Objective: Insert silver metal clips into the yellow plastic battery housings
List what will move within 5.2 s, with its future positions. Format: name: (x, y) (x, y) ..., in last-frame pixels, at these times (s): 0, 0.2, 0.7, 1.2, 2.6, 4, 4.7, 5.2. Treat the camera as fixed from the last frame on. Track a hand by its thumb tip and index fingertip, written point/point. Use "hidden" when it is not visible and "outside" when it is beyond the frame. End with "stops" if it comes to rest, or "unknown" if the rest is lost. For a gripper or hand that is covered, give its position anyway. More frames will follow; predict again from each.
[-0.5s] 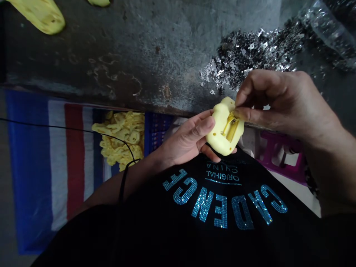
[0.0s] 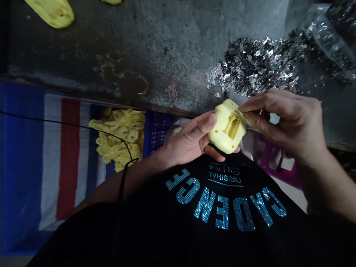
yellow plastic battery housing: (228, 128) (227, 128) (232, 128) (235, 122) hidden hidden hidden hidden
yellow plastic battery housing: hidden hidden hidden hidden outside hidden (227, 122) (240, 121)
left hand: (217, 112)/(239, 114) (216, 113)/(239, 114) (228, 129)/(233, 115) (235, 147)/(237, 111) (118, 83)/(122, 68) unknown
right hand: (244, 115)/(241, 115) (244, 122)/(231, 121) (241, 120)/(240, 101) (237, 121)/(242, 98) (224, 34)/(219, 45) (281, 111)/(278, 109) (282, 113)/(284, 113) (275, 117)/(275, 116)

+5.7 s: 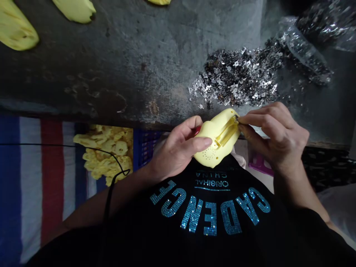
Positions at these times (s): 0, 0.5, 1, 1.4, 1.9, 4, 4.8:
yellow plastic battery housing: (218, 138) (219, 138) (219, 141) (223, 140) (228, 143) hidden (166, 138)
small silver metal clip: (236, 119) (238, 120) (234, 125) hidden hidden hidden hidden
left hand: (218, 141)/(198, 137) (219, 139)/(199, 136) (217, 144)/(200, 140) (227, 157)/(211, 150) (234, 181)/(242, 128) unknown
right hand: (241, 126)/(234, 124) (245, 128)/(235, 125) (243, 126)/(238, 118) (235, 130)/(233, 114) (238, 131)/(243, 122) (224, 114)/(224, 116) (203, 106)/(202, 110)

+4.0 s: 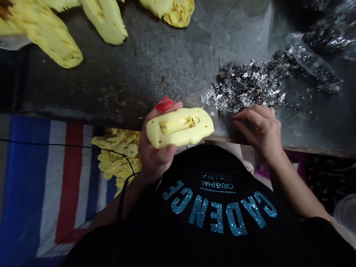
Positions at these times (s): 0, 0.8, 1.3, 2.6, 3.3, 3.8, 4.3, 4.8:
yellow plastic battery housing: hidden (182, 142) (184, 140) (212, 145) (215, 143) (214, 140) (224, 137) (223, 138)
small silver metal clip: hidden hidden hidden (232, 142) (227, 140) (224, 137) hidden hidden
right hand: (234, 121)/(233, 122) (214, 113)/(212, 116) (228, 140)/(228, 139) (230, 148)/(237, 145) (223, 145)/(234, 144) (232, 138)/(237, 135) (227, 140)/(237, 114) (234, 137)/(232, 119)

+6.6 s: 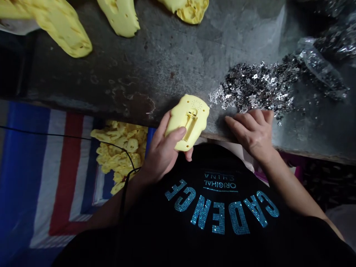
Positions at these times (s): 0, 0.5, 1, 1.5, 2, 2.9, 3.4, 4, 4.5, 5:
yellow plastic battery housing: (187, 122) (200, 128) (211, 134) (223, 140) (227, 138) (225, 128) hidden hidden hidden hidden
yellow plastic battery housing: hidden hidden hidden hidden hidden hidden (199, 11) (231, 3) (245, 137) (231, 153)
yellow plastic battery housing: hidden hidden hidden hidden hidden hidden hidden (198, 3) (223, 37) (223, 37)
small silver metal clip: hidden (226, 122) (229, 133) (232, 134) (236, 135) hidden hidden hidden hidden hidden
left hand: (189, 125)/(187, 112) (194, 122)/(200, 119) unknown
right hand: (231, 124)/(224, 121) (228, 122)/(229, 122) (233, 135)/(227, 136) (233, 137)/(226, 136) (238, 134)/(238, 117) (230, 129)/(234, 103) (194, 25)/(197, 9) outside/(251, 8) (261, 115)/(249, 124) (257, 146)/(253, 137)

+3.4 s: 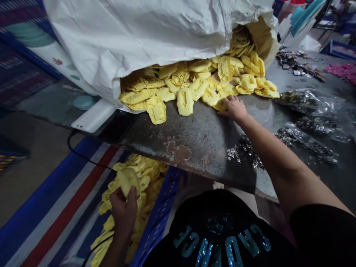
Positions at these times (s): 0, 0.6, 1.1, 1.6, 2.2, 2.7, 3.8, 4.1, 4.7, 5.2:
yellow plastic battery housing: (224, 105) (244, 113) (260, 187) (249, 201) (240, 178) (244, 181) (250, 193) (250, 193) (250, 191) (253, 190)
yellow plastic battery housing: hidden (225, 105) (238, 118) stops
small silver metal clip: hidden hidden hidden (295, 179) (290, 181) (287, 182) (268, 184) (267, 186) (265, 184) hidden
right hand: (220, 110)/(222, 103) (254, 104)/(254, 114) (269, 172)/(261, 176) (271, 197)/(266, 188) (282, 177)/(280, 178) (285, 183)/(283, 183) (269, 188)/(268, 188) (267, 188)/(266, 187) (271, 190)/(264, 184) (263, 185)/(262, 175)

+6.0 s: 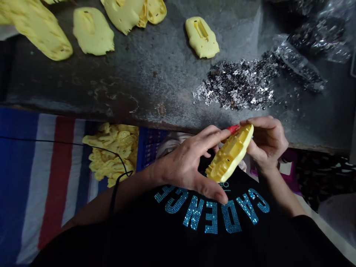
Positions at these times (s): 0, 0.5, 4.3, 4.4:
yellow plastic battery housing: (230, 154) (231, 161) (215, 135) (215, 135)
left hand: (217, 217)/(240, 130) (218, 219)/(241, 142) (212, 163)/(203, 132) (213, 164)/(204, 133)
right hand: (244, 134)/(246, 123) (247, 142)/(251, 130) (225, 137)/(229, 114) (225, 137)/(230, 114)

